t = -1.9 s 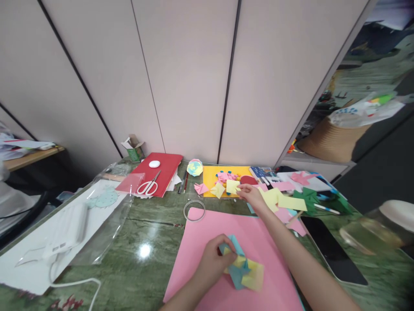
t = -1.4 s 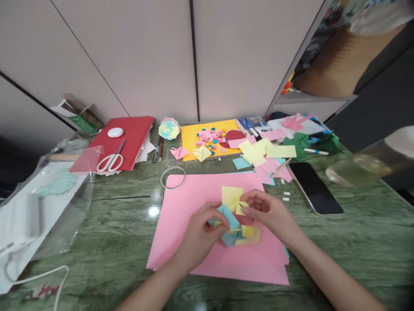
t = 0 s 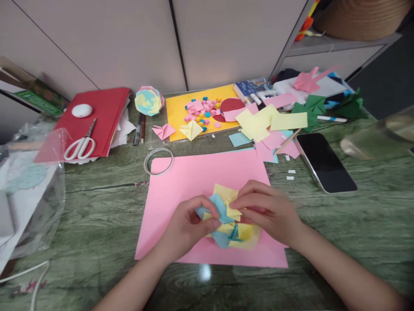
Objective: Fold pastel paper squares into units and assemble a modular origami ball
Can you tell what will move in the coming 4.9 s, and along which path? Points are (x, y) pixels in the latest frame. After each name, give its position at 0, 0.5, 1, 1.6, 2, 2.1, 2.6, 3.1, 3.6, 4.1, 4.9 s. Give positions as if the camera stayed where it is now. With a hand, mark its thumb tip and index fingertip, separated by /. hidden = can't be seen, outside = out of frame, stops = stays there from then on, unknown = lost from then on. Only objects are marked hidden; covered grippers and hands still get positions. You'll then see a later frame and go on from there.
left hand: (222, 222)/(215, 219) (223, 222)/(219, 221) (225, 217)/(222, 215) (225, 221)/(223, 222) (223, 222)/(222, 222) stops
right hand: (240, 207)/(231, 210) (240, 204)/(231, 208) (240, 206)/(230, 210) (240, 211)/(230, 215) (238, 207)/(233, 191) (237, 205)/(234, 186) (234, 203)/(234, 202) stops

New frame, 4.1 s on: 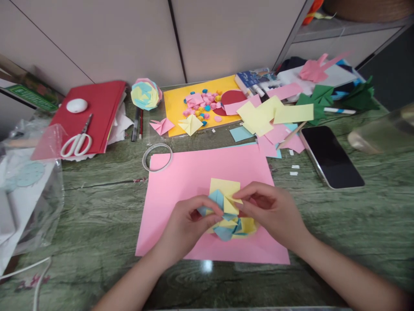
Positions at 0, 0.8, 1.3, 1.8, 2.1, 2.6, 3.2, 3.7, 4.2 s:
folded yellow origami unit: (227, 194) (227, 194) (227, 195) (227, 196) (227, 197) (229, 200) stops
right hand: (235, 203)/(235, 202) (235, 205)/(234, 202) (235, 206)/(234, 204) (239, 208)/(235, 204) (237, 210)/(234, 205) (236, 210)/(233, 198) (228, 217)/(231, 216) (229, 215)/(228, 216) (231, 211)/(228, 211)

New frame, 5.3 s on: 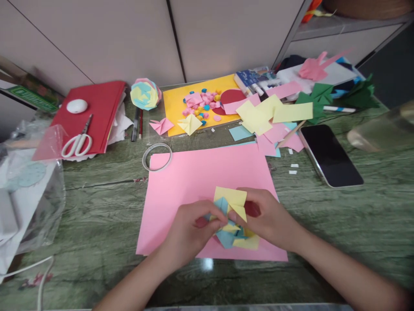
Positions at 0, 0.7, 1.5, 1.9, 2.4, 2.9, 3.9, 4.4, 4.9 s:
blue and yellow origami assembly: (231, 229) (229, 232) (228, 240) (222, 241) (221, 239) (221, 242) (219, 234) stops
folded yellow origami unit: (232, 201) (233, 203) (231, 203) (227, 203) (225, 199) (226, 201) (222, 195) (219, 196) (215, 191)
left hand: (223, 221)/(225, 225) (224, 221)/(225, 224) (225, 222)/(220, 221) (221, 217)/(214, 216) (221, 212)/(210, 204) (223, 214)/(214, 193) (219, 206)/(211, 194) (214, 205)/(213, 198) (164, 177)/(163, 173)
right hand: (229, 213)/(228, 216) (227, 213)/(233, 216) (228, 213)/(233, 219) (224, 218)/(224, 217) (223, 212)/(221, 211) (221, 209)/(226, 212) (229, 205)/(237, 214) (231, 203)/(232, 211) (245, 182)/(240, 184)

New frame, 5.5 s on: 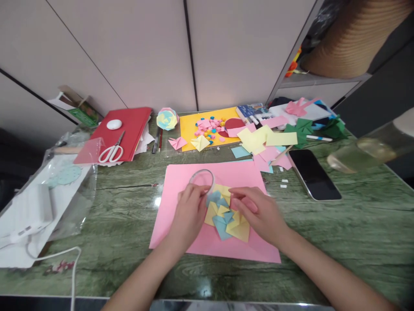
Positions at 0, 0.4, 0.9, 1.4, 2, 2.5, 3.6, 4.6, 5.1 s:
folded yellow origami unit: (222, 194) (222, 194) (222, 194) (222, 194) (222, 194) (222, 194) (221, 193) (222, 202) (227, 202)
thin white tape roll: (201, 183) (218, 188) (213, 188) (209, 193) (209, 195) (191, 173) (185, 167) stops
left hand: (202, 196)/(208, 188) (217, 208)/(224, 198) (218, 207)/(222, 197) (220, 209)/(223, 202) (217, 211)/(223, 201) (195, 191)/(201, 180) (222, 206)/(213, 183) (226, 211)/(223, 204) (224, 213)/(225, 198)
right hand: (236, 201)/(231, 192) (234, 211)/(226, 189) (232, 212)/(223, 202) (236, 205)/(222, 202) (230, 206)/(229, 209) (247, 183)/(243, 175) (235, 207)/(230, 213) (233, 203)/(236, 176) (230, 207)/(235, 174)

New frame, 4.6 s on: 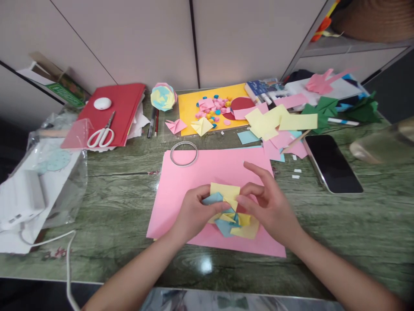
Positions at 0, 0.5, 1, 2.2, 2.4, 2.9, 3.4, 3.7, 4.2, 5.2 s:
blue and yellow origami assembly: (230, 220) (229, 222) (230, 218) (232, 217) (231, 216) (231, 216) (229, 213) (226, 212) (222, 216) (222, 220)
folded yellow origami unit: (226, 195) (233, 196) (224, 193) (223, 190) (223, 189) (222, 189) (220, 186) (219, 188) (218, 190) (219, 193)
left hand: (231, 205)/(226, 196) (228, 207)/(230, 191) (222, 203)/(228, 205) (222, 202)/(226, 203) (222, 202)/(226, 203) (221, 202)/(226, 204) (221, 199)/(221, 201) (219, 199)/(215, 197) (219, 202)/(215, 199) (220, 203)/(216, 203)
right hand: (239, 196)/(244, 165) (236, 201)/(243, 163) (245, 203)/(237, 207) (241, 202)/(231, 201) (242, 201)/(231, 201) (244, 202)/(228, 200) (242, 206)/(224, 199) (240, 206)/(222, 199) (241, 205)/(223, 201) (241, 210)/(226, 203)

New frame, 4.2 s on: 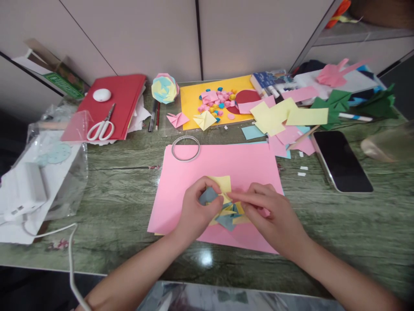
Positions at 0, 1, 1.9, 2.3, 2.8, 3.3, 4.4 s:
blue and yellow origami assembly: (226, 213) (225, 217) (223, 221) (227, 223) (230, 215) (234, 220) (238, 218)
folded yellow origami unit: (222, 187) (223, 189) (223, 195) (228, 195) (233, 191) (234, 192) (231, 197)
left hand: (221, 199)/(218, 195) (223, 200)/(219, 199) (224, 201)/(217, 200) (229, 203)/(222, 199) (231, 201)/(227, 194) (230, 204)/(234, 202) (229, 208)/(233, 210)
right hand: (245, 202)/(226, 197) (244, 207)/(229, 200) (235, 204)/(233, 208) (232, 207)/(241, 215) (237, 201)/(247, 207) (237, 198)/(248, 208) (244, 202)/(241, 203)

